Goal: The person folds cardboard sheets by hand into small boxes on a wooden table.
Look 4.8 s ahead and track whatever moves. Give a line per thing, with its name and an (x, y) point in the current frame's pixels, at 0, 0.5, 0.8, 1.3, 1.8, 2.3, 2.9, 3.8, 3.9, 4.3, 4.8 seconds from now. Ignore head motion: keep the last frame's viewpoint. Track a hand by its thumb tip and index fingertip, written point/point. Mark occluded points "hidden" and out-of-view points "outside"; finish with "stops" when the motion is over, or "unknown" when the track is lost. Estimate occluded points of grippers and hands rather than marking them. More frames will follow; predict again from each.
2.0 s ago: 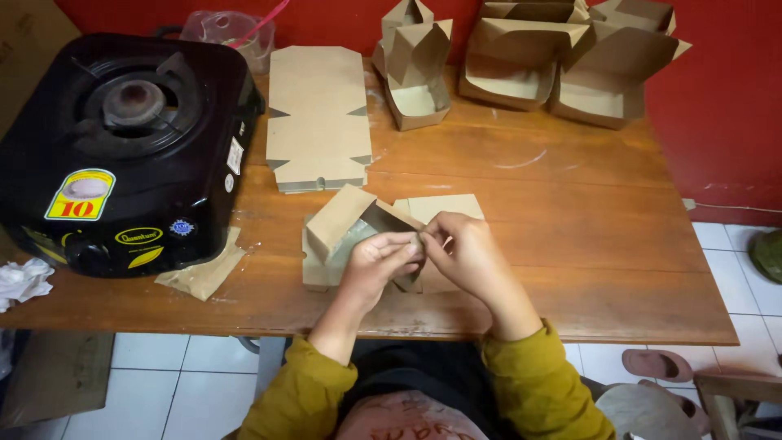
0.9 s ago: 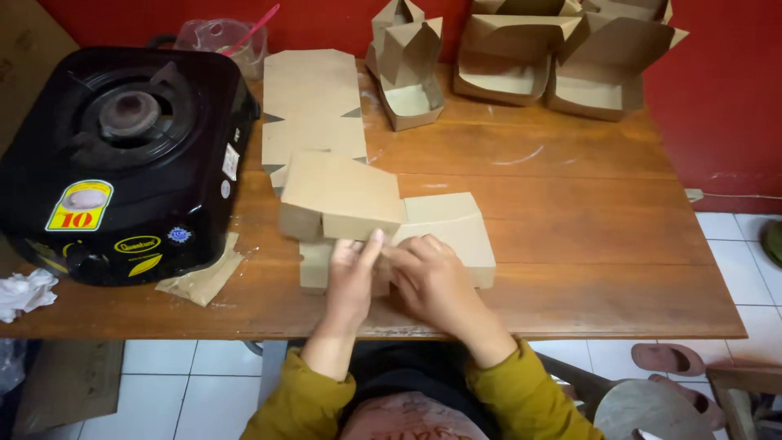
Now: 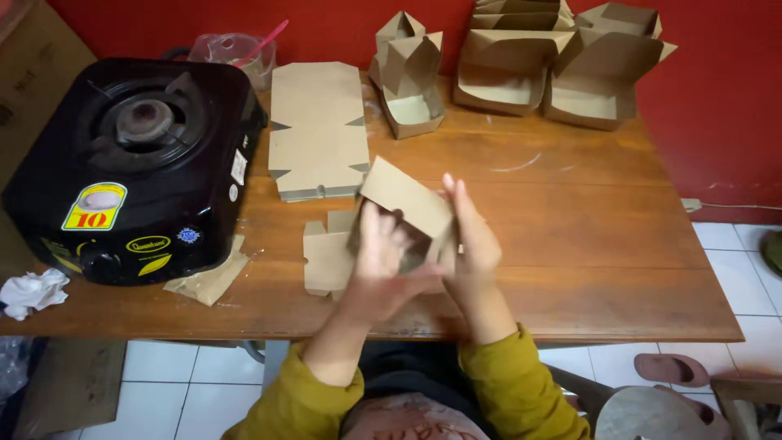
small brown cardboard box: (406, 224) (392, 237) (393, 245) (386, 249) (384, 254) (378, 252) (379, 251) (391, 242) (391, 243) (419, 236) (401, 309)
left hand: (410, 241)/(402, 202) (395, 224)/(393, 225) (408, 247)/(410, 243) (413, 254)/(407, 256) (417, 259)/(412, 264) (411, 258)/(403, 259) (415, 261)/(407, 259) (405, 264)/(409, 241) (406, 268)/(411, 244) (416, 284)/(422, 248) (379, 261)/(383, 216)
right hand: (454, 217)/(456, 184) (423, 239)/(425, 234) (426, 238)/(431, 236) (422, 247)/(423, 243) (427, 245)/(427, 247) (424, 256)/(425, 253) (419, 256)/(418, 256) (416, 253)/(419, 251) (413, 254)/(420, 255) (440, 249)/(460, 215) (453, 254)/(450, 212)

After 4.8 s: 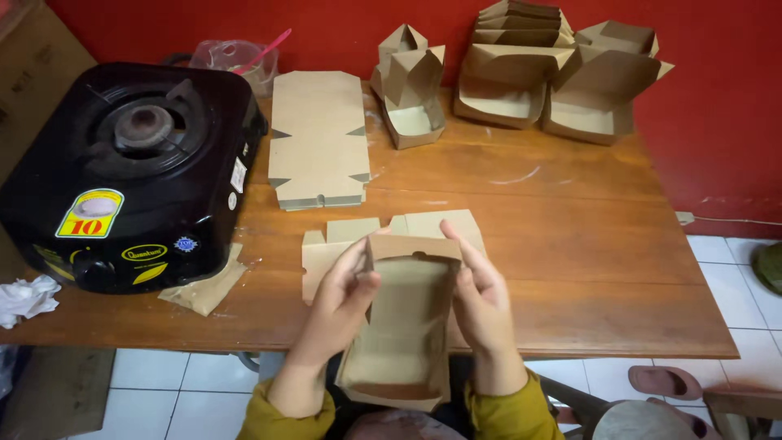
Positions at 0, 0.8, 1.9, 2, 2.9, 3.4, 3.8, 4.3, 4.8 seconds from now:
small brown cardboard box: (403, 320) (390, 344) (394, 327) (386, 297) (447, 99) (426, 81) (417, 82) (410, 63) (450, 78)
left hand: (382, 271)/(386, 225) (369, 269)/(378, 286) (368, 254)/(371, 279) (346, 233)/(350, 250) (395, 118)/(387, 109) (408, 136)/(394, 94) (410, 132)/(387, 81) (405, 130)/(389, 81) (402, 133)/(390, 82)
right hand: (456, 265)/(453, 222) (421, 279)/(416, 282) (444, 265)/(431, 269) (455, 274)/(442, 233) (472, 151)/(485, 145) (442, 123)/(456, 116) (431, 126)/(447, 122) (436, 117)/(453, 113) (469, 132)/(486, 133)

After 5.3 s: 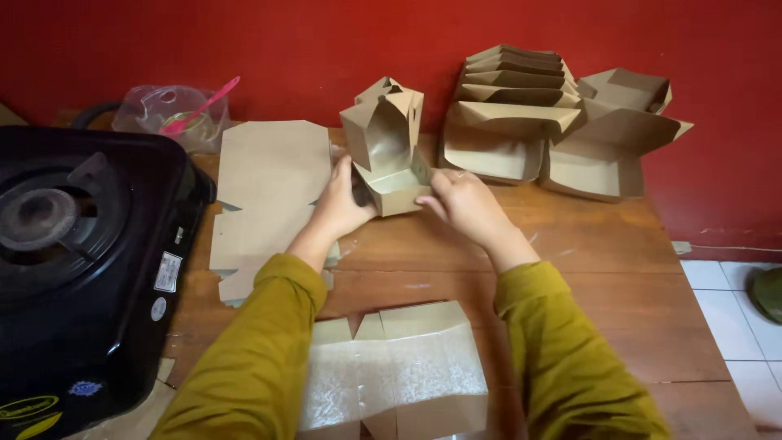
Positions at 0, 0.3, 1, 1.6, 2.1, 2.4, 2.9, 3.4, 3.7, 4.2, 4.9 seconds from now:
left hand: (378, 209)/(358, 152) (375, 208)/(358, 153) (380, 214)/(361, 150) (383, 209)/(361, 149) (384, 206)/(362, 161) (386, 206)/(365, 181) (378, 208)/(359, 186) (369, 195)/(360, 188) (369, 193)/(348, 155) (387, 191)/(350, 145) (375, 178)/(344, 134)
right hand: (420, 200)/(438, 191) (426, 207)/(444, 202) (419, 198)/(436, 190) (408, 195)/(424, 187) (416, 200)/(418, 191) (422, 197)/(418, 189) (408, 203)/(415, 197) (408, 209)/(416, 201) (405, 203)/(417, 170) (391, 187)/(419, 154) (382, 171)/(416, 141)

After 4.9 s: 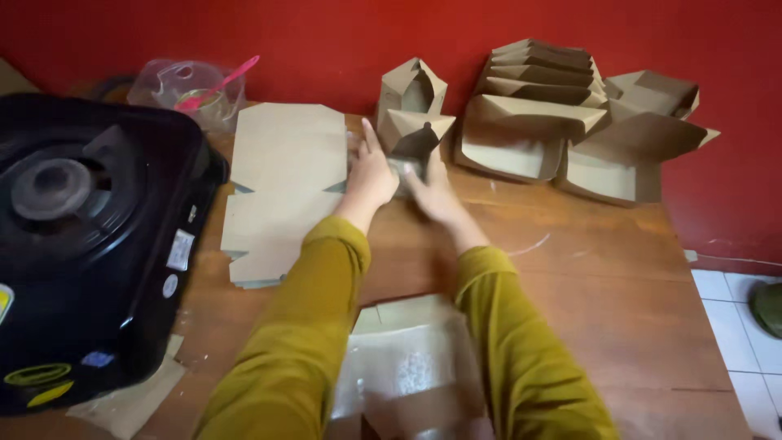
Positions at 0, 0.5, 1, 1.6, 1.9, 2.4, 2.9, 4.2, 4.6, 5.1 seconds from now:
small brown cardboard box: (413, 147) (405, 178) stops
creased die-cut cardboard sheet: (389, 364) (389, 364) (363, 353) (368, 350) (367, 348) (358, 366) (343, 368) (353, 352) (356, 360) (357, 369)
left hand: (390, 171)/(362, 124) (373, 311)/(382, 263) outside/(345, 398) (332, 380)/(340, 377) (323, 361)/(336, 359) (295, 382)/(304, 377) (374, 425)/(374, 409) (386, 397)/(380, 387) (410, 410)/(397, 401) (390, 414)/(381, 400)
right hand: (399, 164)/(434, 135) (429, 271)/(435, 222) (427, 436)/(409, 387) (425, 394)/(416, 388) (453, 388)/(444, 365) (467, 385)/(457, 378) (417, 368)/(420, 354) (416, 431)/(419, 430) outside (411, 433)/outside

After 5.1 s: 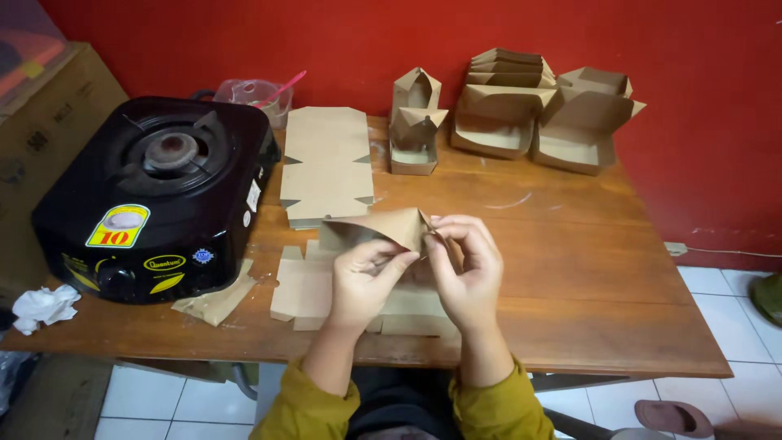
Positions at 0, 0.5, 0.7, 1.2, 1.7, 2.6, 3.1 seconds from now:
creased die-cut cardboard sheet: (389, 238) (383, 245) (377, 246) (376, 243) (372, 258) (366, 262) (367, 246)
left hand: (414, 254)/(407, 246) (410, 260)/(405, 262) (403, 264)/(397, 266) (400, 272)/(398, 273) (408, 279)/(401, 275) (396, 278)/(391, 281) (392, 268)/(388, 256)
right hand: (429, 236)/(434, 239) (416, 251)/(422, 254) (412, 262)/(415, 262) (417, 262)/(418, 259) (418, 267)/(420, 267) (408, 274)/(406, 270) (412, 273)/(409, 267)

